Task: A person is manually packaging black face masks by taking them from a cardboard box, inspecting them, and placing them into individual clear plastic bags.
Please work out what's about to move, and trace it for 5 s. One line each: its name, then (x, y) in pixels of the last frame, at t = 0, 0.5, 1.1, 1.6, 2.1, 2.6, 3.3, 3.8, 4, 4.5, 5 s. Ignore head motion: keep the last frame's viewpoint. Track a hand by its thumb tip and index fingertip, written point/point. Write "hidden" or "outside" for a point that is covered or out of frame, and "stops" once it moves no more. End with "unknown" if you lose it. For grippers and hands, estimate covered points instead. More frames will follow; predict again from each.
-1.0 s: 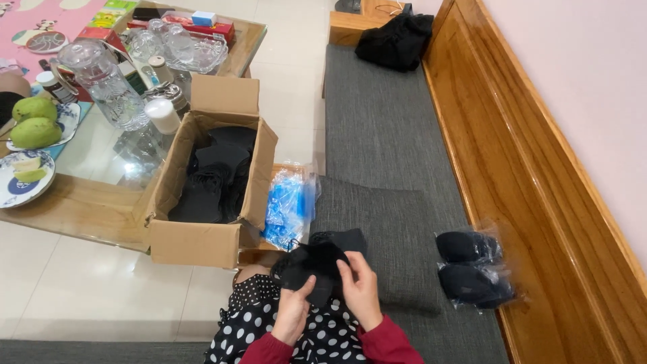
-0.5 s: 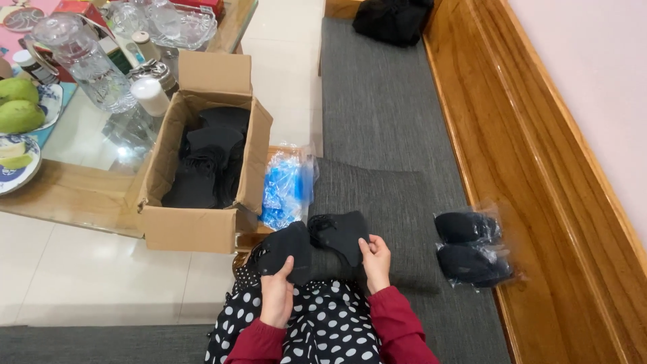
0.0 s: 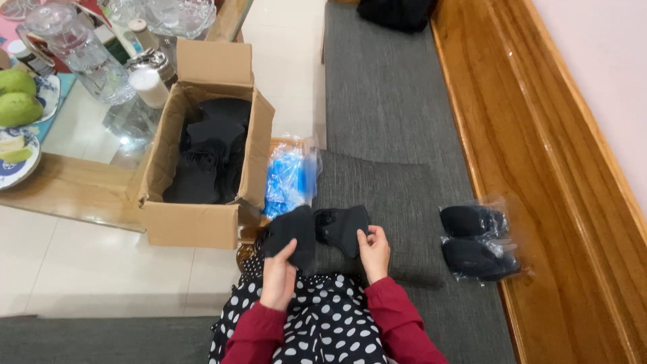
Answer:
stack of black face masks: (290, 236) (286, 226) (303, 239) (303, 237) (300, 239) (302, 244) (289, 235) (296, 237) (296, 236) (301, 236) (302, 234)
black face mask: hidden hidden hidden hidden (312, 235) (309, 231) (341, 223) (342, 223) (340, 223) (344, 216) (344, 216)
left hand: (295, 242)/(290, 226) (288, 233)/(278, 217) (312, 245)/(305, 226) (312, 243)/(303, 225) (313, 245)/(306, 227) (320, 247)/(319, 235) (295, 245)/(286, 228) (303, 245)/(309, 246) (305, 245)/(308, 238) (309, 243)/(316, 242) (310, 242)/(314, 234)
right hand: (360, 231)/(365, 230) (358, 232)/(360, 225) (336, 238)/(335, 223) (328, 247)/(331, 229) (325, 246)/(332, 243) (336, 240)/(338, 239) (360, 230)/(364, 229) (360, 231)/(367, 222) (354, 233)/(365, 217) (348, 237)/(355, 222) (349, 235)/(359, 217)

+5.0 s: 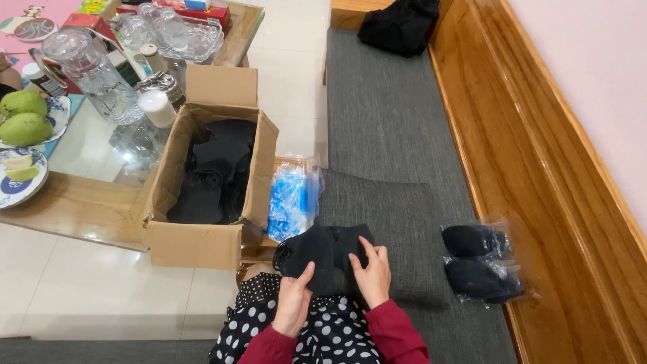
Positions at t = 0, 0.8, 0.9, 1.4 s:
stack of black face masks: (305, 256) (315, 264) (310, 263) (308, 270)
right hand: (352, 256)/(361, 238) (334, 250)/(336, 242) (329, 260)/(334, 259) (341, 258)/(338, 251)

